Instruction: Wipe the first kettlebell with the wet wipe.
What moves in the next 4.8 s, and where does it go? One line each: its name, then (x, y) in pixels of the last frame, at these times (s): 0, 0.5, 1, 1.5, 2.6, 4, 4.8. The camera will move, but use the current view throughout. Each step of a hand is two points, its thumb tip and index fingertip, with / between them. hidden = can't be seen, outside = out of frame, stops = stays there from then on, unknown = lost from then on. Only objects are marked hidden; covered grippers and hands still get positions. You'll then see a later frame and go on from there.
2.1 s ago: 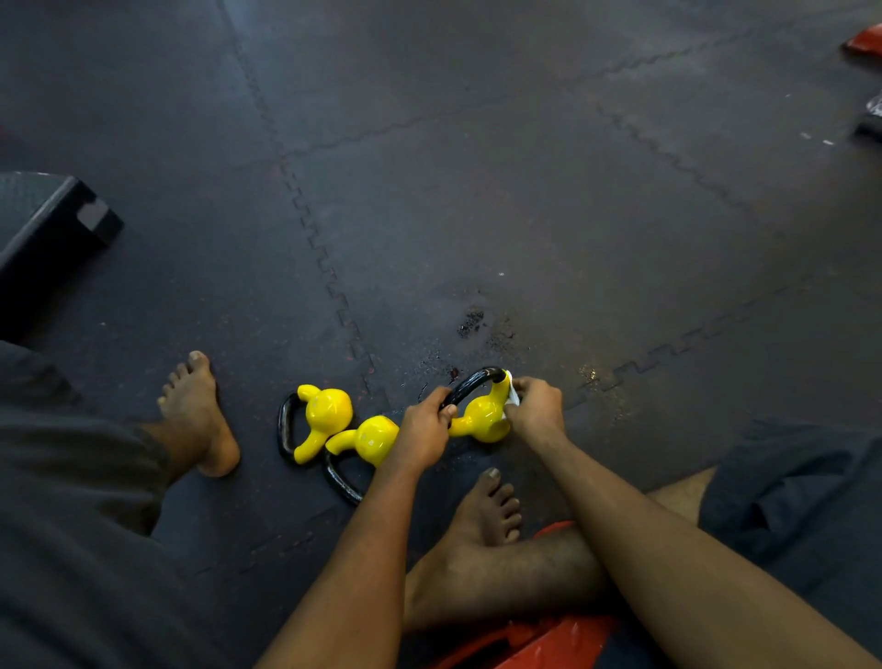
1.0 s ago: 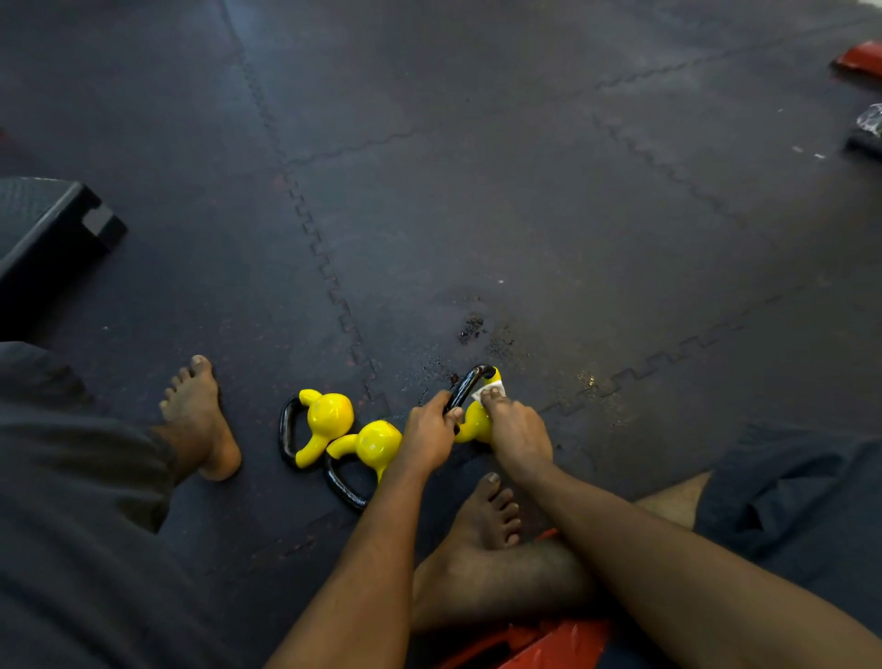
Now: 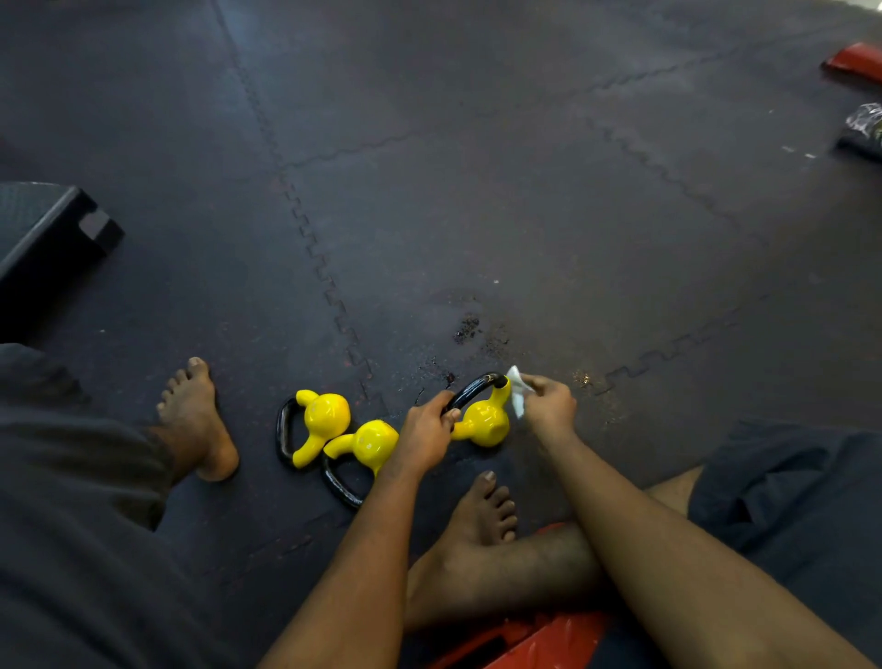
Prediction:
yellow kettlebell with black handle: (481, 412) (481, 412) (485, 415) (485, 415) (498, 425) (514, 410) (484, 422)
white wet wipe: (518, 390) (511, 390) (501, 371) (503, 372) (497, 384) (516, 375) (500, 375)
left hand: (456, 410)/(459, 401) (455, 408)/(460, 399) (464, 410)/(466, 400) (470, 407)/(470, 397) (461, 396)/(465, 385) (515, 391)/(496, 395) (481, 413)/(478, 402)
right hand: (522, 395)/(519, 383) (522, 398)/(510, 378) (520, 390)/(499, 368) (519, 389)/(501, 370) (494, 396)/(496, 385) (526, 372)/(518, 363) (514, 392)/(498, 375)

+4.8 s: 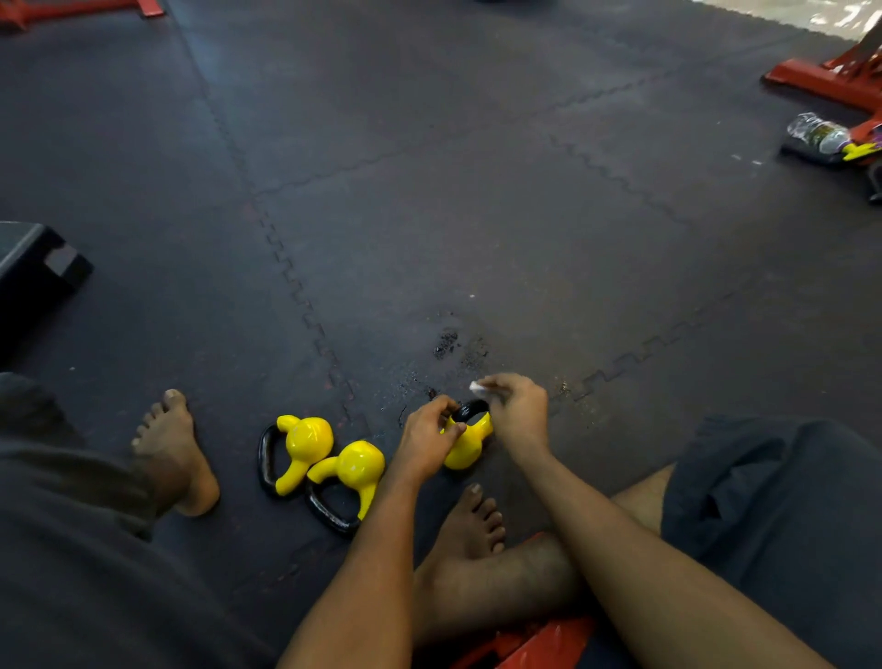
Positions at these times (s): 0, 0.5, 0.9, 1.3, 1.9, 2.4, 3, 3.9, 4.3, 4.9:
white wet wipe: (478, 388) (487, 399) (498, 401) (498, 401) (496, 411) (495, 412) (503, 411) hidden hidden (492, 401)
right hand: (493, 404)/(477, 388) (505, 419)/(486, 391) (508, 413)/(499, 388) (501, 413)/(497, 393) (497, 416)/(498, 398) (497, 413)/(517, 396) (508, 415)/(529, 403) (506, 412)/(484, 404) (510, 413)/(485, 399) (502, 407)/(488, 385)

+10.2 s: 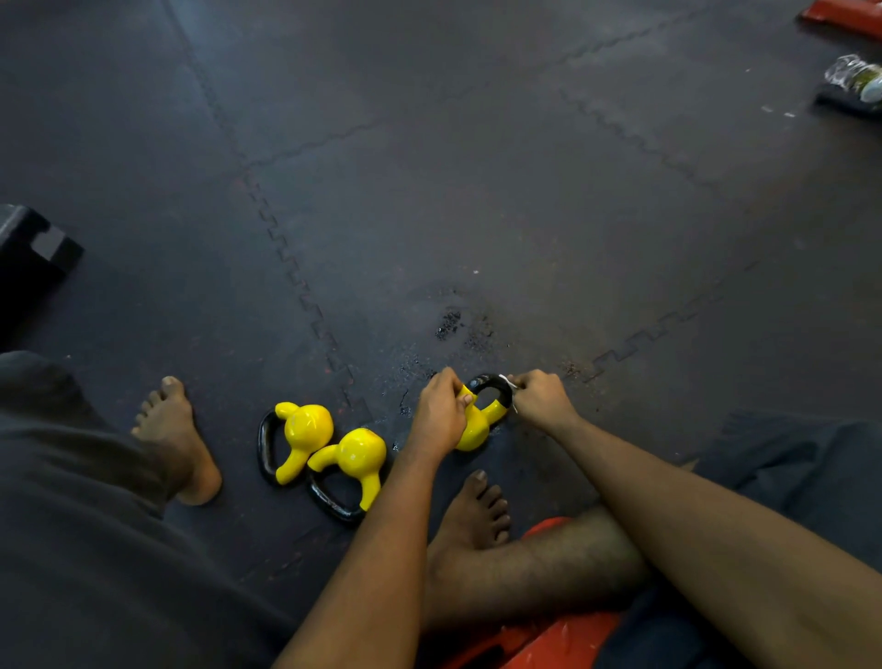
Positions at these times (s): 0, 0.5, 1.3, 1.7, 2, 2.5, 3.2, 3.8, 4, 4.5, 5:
yellow kettlebell with black handle: (478, 415) (476, 415) (484, 414) (480, 416) (461, 414) (453, 425) stops
white wet wipe: (511, 389) (508, 387) (502, 375) (523, 372) (522, 369) (461, 387) (470, 397) (472, 412) (467, 395) (468, 390) (459, 393)
left hand: (465, 395)/(458, 397) (464, 393)/(456, 396) (482, 389)/(474, 380) (475, 387)/(464, 388) (441, 400)/(435, 398) (441, 410)/(434, 412) (433, 413)/(429, 412) (442, 413)/(437, 412) (445, 412)/(440, 410) (454, 407)/(444, 408) (449, 399)/(443, 404)
right hand: (517, 394)/(508, 391) (513, 392)/(512, 393) (513, 385)/(504, 384) (538, 380)/(526, 374) (535, 375)/(520, 368) (475, 397)/(457, 387) (477, 397)/(477, 407) (475, 396)/(467, 409) (469, 397)/(462, 405) (478, 389)/(461, 396) (475, 397)/(456, 387)

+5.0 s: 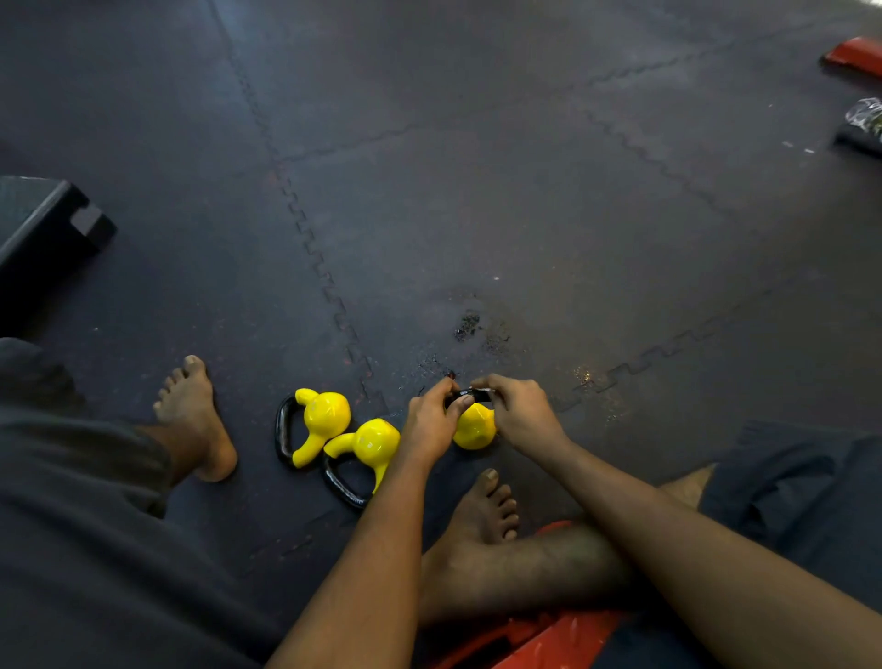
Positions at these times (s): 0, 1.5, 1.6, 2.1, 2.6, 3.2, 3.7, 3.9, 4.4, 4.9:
white wet wipe: (480, 390) (503, 393) (501, 394) (520, 369) (493, 385) (481, 379) (486, 396) (479, 397) (484, 399) (487, 394)
left hand: (469, 395)/(462, 400) (480, 410)/(471, 410) (475, 406)/(465, 409) (469, 409)/(477, 390) (466, 397)/(460, 397) (441, 393)/(445, 390) (448, 403)/(455, 399) stops
right hand: (495, 395)/(476, 384) (508, 398)/(504, 391) (506, 399)/(503, 392) (529, 380)/(514, 366) (503, 391)/(485, 388) (475, 402)/(475, 375) (469, 398)/(477, 408) (463, 400)/(471, 401) (458, 402)/(473, 406) (456, 395)/(486, 403)

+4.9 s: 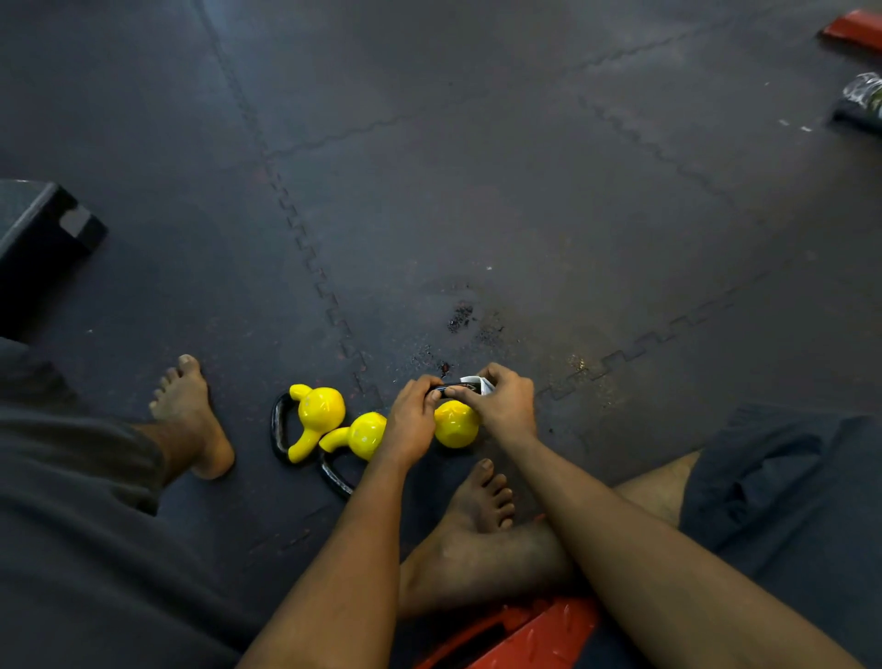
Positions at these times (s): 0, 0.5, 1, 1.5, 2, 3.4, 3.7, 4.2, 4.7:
left hand: (435, 392)/(441, 389) (433, 394)/(440, 387) (411, 397)/(418, 386) (419, 397)/(426, 388) (420, 395)/(428, 390) (441, 396)/(442, 394) (441, 395)/(441, 392) (429, 394)/(435, 390) (427, 402)/(435, 394)
right hand: (447, 387)/(477, 393) (465, 381)/(486, 397) (464, 395)/(467, 401) (483, 389)/(473, 386) (482, 397)/(473, 392) stops

